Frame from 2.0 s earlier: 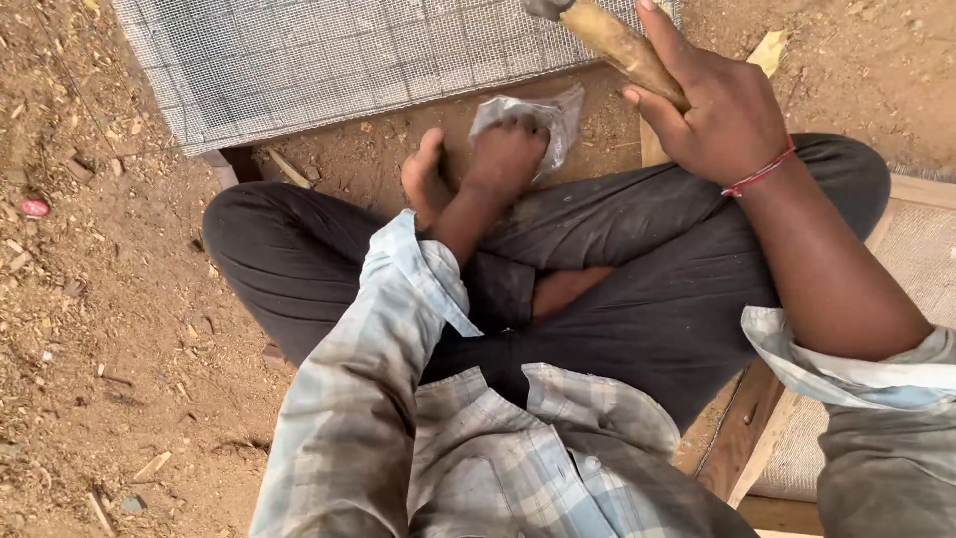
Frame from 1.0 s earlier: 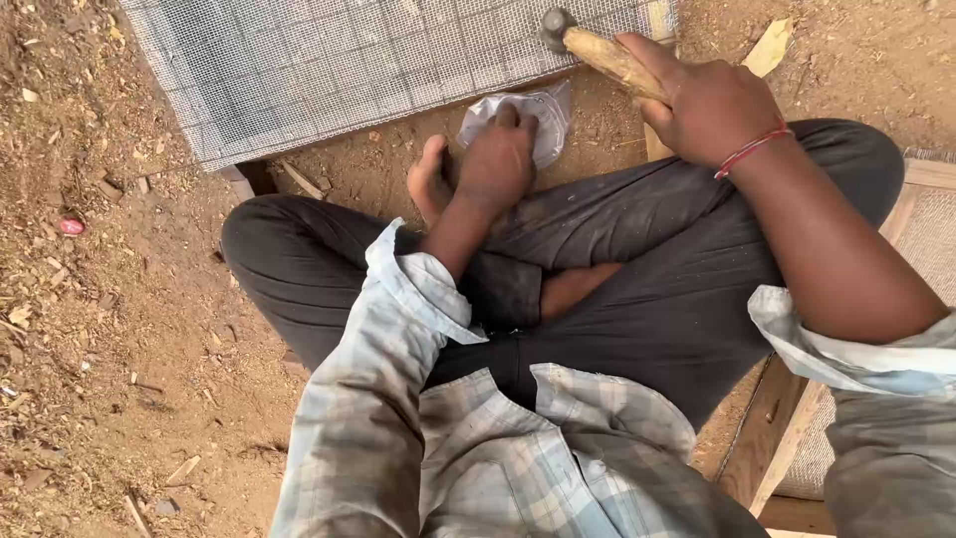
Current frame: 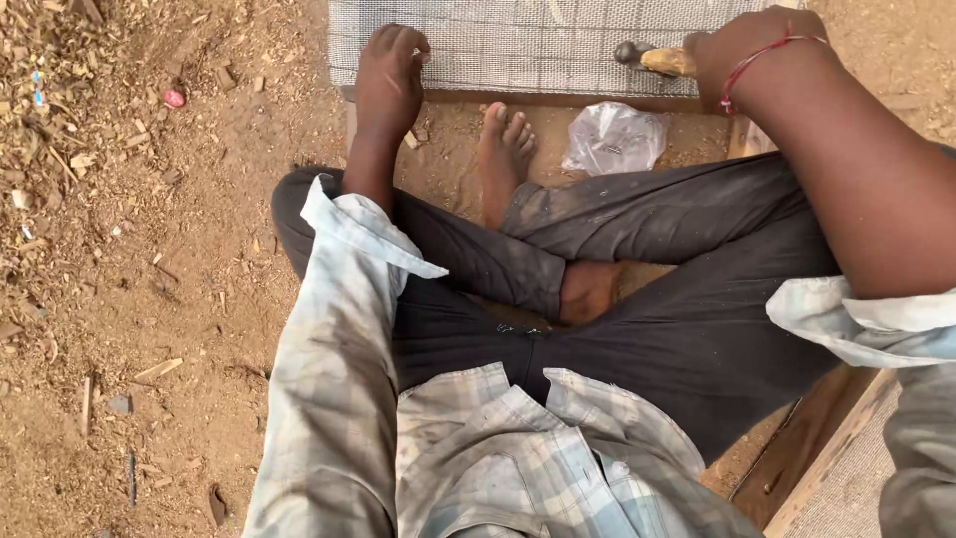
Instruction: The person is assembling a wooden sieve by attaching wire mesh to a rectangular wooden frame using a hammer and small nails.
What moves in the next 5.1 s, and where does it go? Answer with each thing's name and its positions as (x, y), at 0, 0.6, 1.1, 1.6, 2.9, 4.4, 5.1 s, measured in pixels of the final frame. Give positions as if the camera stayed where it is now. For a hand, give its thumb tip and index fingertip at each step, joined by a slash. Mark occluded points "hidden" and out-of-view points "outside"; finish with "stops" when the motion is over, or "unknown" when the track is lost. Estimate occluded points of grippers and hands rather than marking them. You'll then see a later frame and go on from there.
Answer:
wooden-handled hammer: (668, 61) (684, 55) (697, 55) (463, 44) (410, 27) outside (658, 8)
left hand: (420, 50)/(420, 50) (426, 54)/(425, 48) (434, 62)/(432, 63) (425, 67)/(400, 42) (384, 56)/(364, 38) (385, 53)/(383, 46) (584, 154)/(595, 147)
right hand: (737, 82)/(700, 48) (742, 96)/(723, 39) (755, 100)/(738, 34) (493, 104)/(486, 18) (428, 60)/outside (465, 62)/outside (664, 79)/outside

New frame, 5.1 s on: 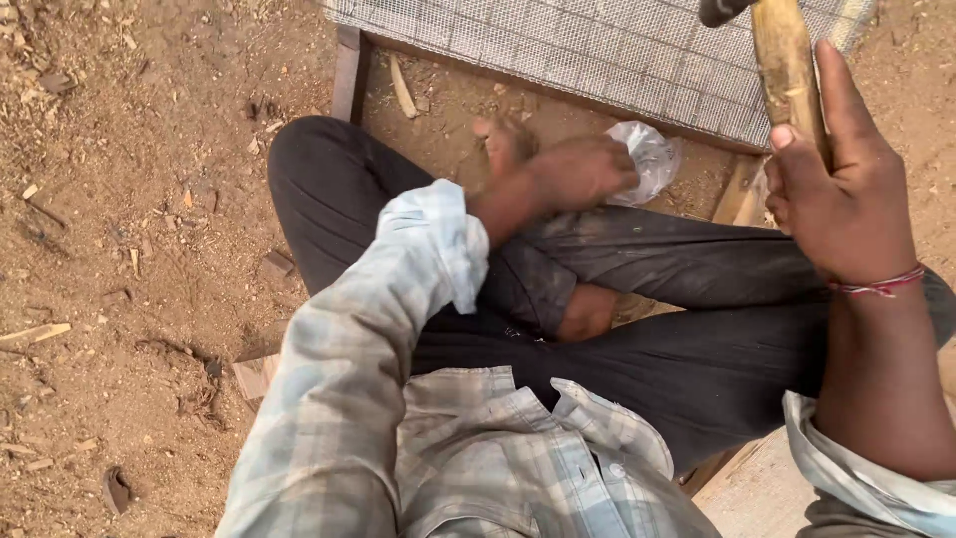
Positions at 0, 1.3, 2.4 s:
wooden-handled hammer: (783, 67) (806, 70) (684, 84)
left hand: (606, 175)/(620, 171) (614, 131)/(629, 109) unknown
right hand: (767, 134)/(816, 49) (787, 139)/(828, 72) (687, 138)/(706, 78)

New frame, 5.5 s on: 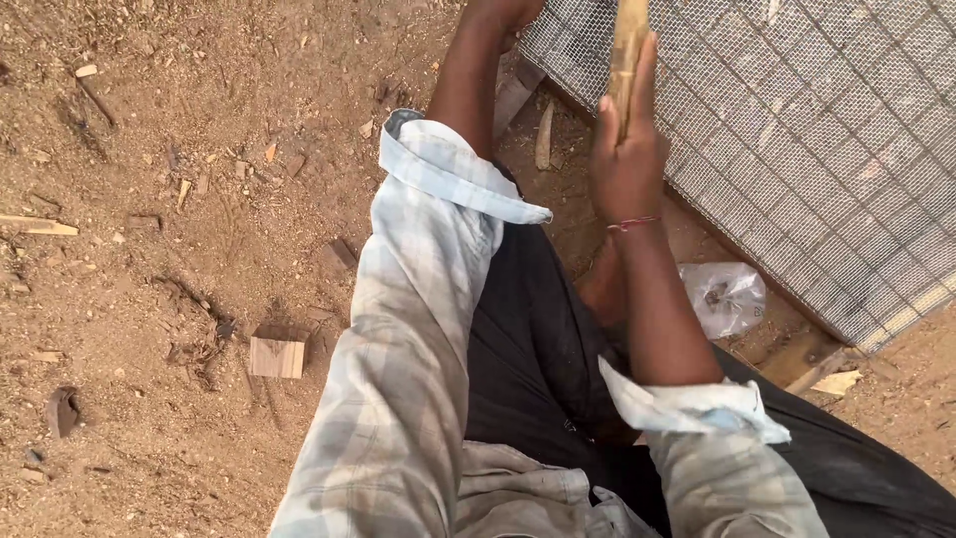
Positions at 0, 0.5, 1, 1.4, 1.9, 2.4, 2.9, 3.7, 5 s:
wooden-handled hammer: (629, 45) (637, 40) (659, 45) (624, 25) (650, 35) (720, 108) outside (846, 403) (813, 384)
right hand: (627, 96)/(673, 39) (627, 89)/(684, 43) (632, 95)/(690, 48) (636, 82)/(666, 1) (655, 80)/outside (724, 174)/(764, 99) (795, 345)/(806, 334) (857, 452)/(872, 439) (844, 425)/(829, 398)

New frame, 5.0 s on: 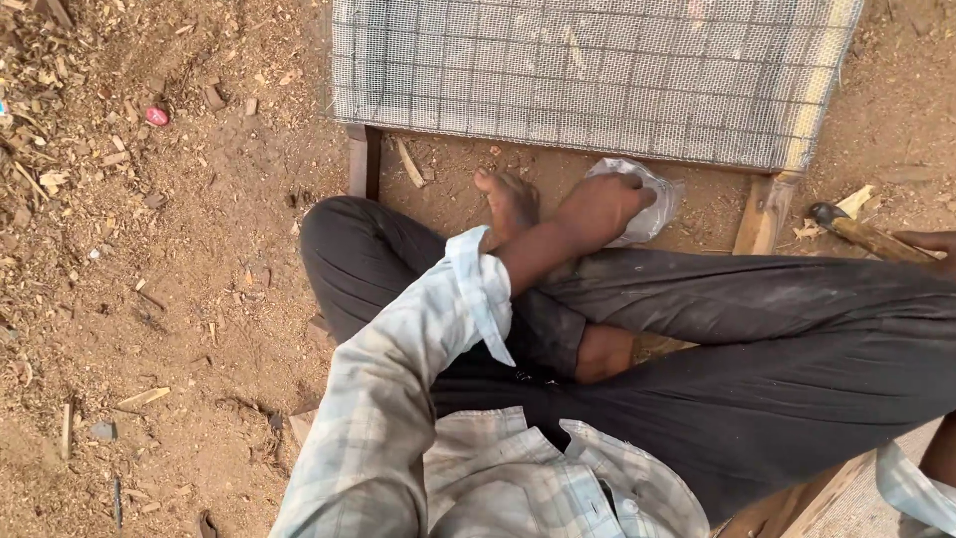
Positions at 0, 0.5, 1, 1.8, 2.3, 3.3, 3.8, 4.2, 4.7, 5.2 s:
wooden-handled hammer: (869, 238) hidden hidden (545, 141) (454, 106) (370, 133) (375, 122) (380, 121) (381, 136) (351, 127)
left hand: (626, 208)/(634, 203) (339, 113)/(343, 108) (359, 115)/(363, 120) (362, 122)/(366, 120) (351, 110)/(359, 111) (362, 115)/(337, 96) (359, 113)/(331, 92) (329, 104)/(276, 98) (329, 106)/(315, 109) (329, 103)/(313, 106)

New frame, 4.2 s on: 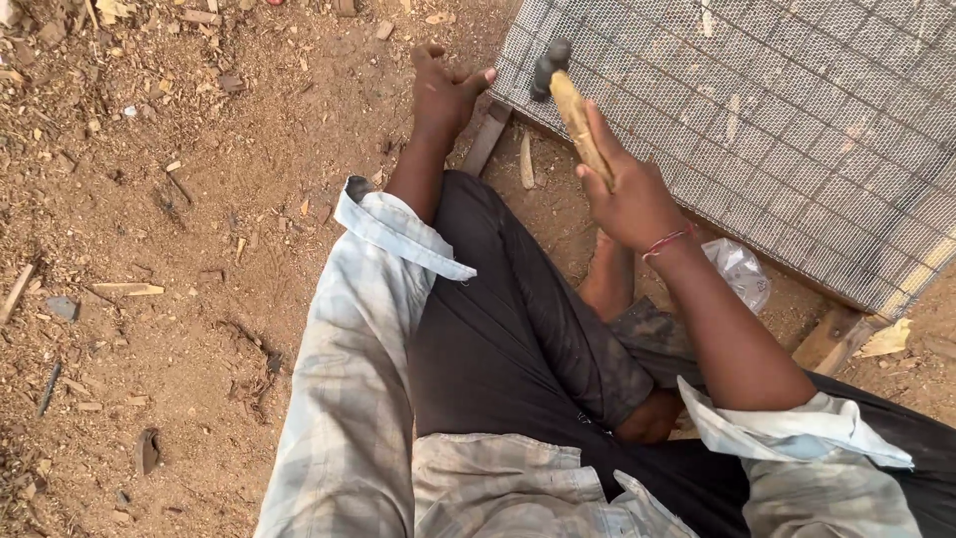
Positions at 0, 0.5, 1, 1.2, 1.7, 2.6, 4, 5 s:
wooden-handled hammer: (574, 114) (563, 128) (555, 110) (576, 58) (581, 115) outside (940, 367) (940, 367)
wooden sieve frame with wire mesh: (762, 120) (762, 120) (762, 120) (762, 120) (762, 120) (762, 120) (762, 120) outside
left hand: (491, 75)/(440, 50) (487, 77)/(464, 74) (487, 75)/(462, 71) (488, 79)/(463, 74) (485, 78)/(459, 72) (612, 152)/(599, 114) (803, 338)/(764, 311) (835, 281)/(750, 229)
right hand: (593, 152)/(616, 79) (583, 167)/(608, 101) (580, 141)/(594, 62) (587, 127)/(596, 47) (579, 180)/(598, 113) outside outside outside

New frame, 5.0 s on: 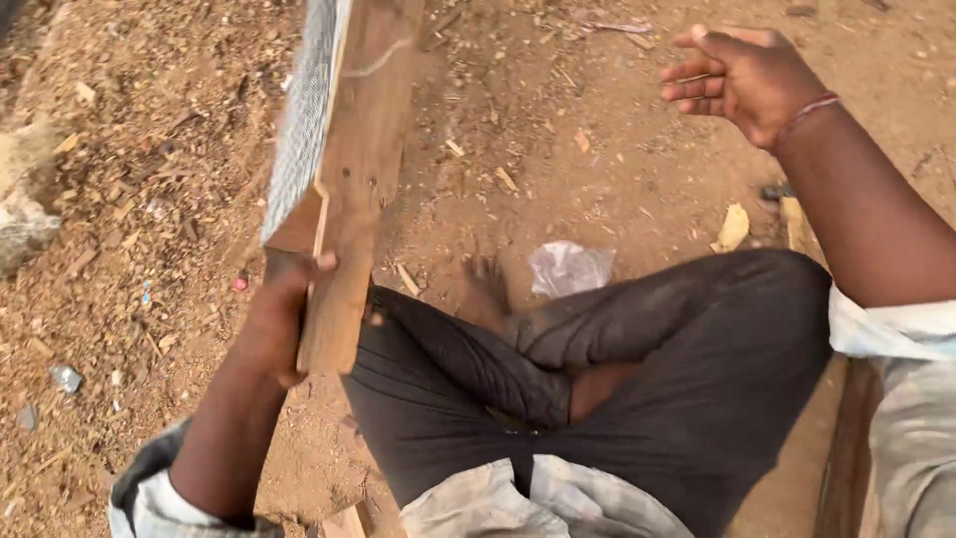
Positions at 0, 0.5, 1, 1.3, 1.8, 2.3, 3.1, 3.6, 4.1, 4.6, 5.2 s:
wooden-handled hammer: (792, 220) (792, 220) (792, 220) (792, 220) (792, 220) (792, 220) (806, 243) (815, 259) (842, 258) (824, 196) (445, 250)
wooden sieve frame with wire mesh: (344, 127) (347, 137) (425, 135) (473, 114) (524, 122) (540, 132) (581, 138) stops
left hand: (327, 261)/(349, 259) (342, 399)/(308, 373) (337, 398)/(316, 365) (315, 382)/(306, 347) (289, 293)/(282, 274) (323, 281)/(317, 271) (583, 272)/(582, 274) (578, 299)/(578, 300) (572, 292)/(572, 294) (426, 241)/(430, 238) (370, 247)/(373, 248)
right hand: (696, 35)/(674, 42) outside (533, 38)/(501, 71) (611, 63)/(562, 93) (595, 153)/(559, 198) (781, 233)/(791, 238) (838, 285)/(856, 289) (852, 282)/(846, 270) (873, 277)/(863, 257) (832, 239)/(831, 224) (443, 284)/(432, 235)

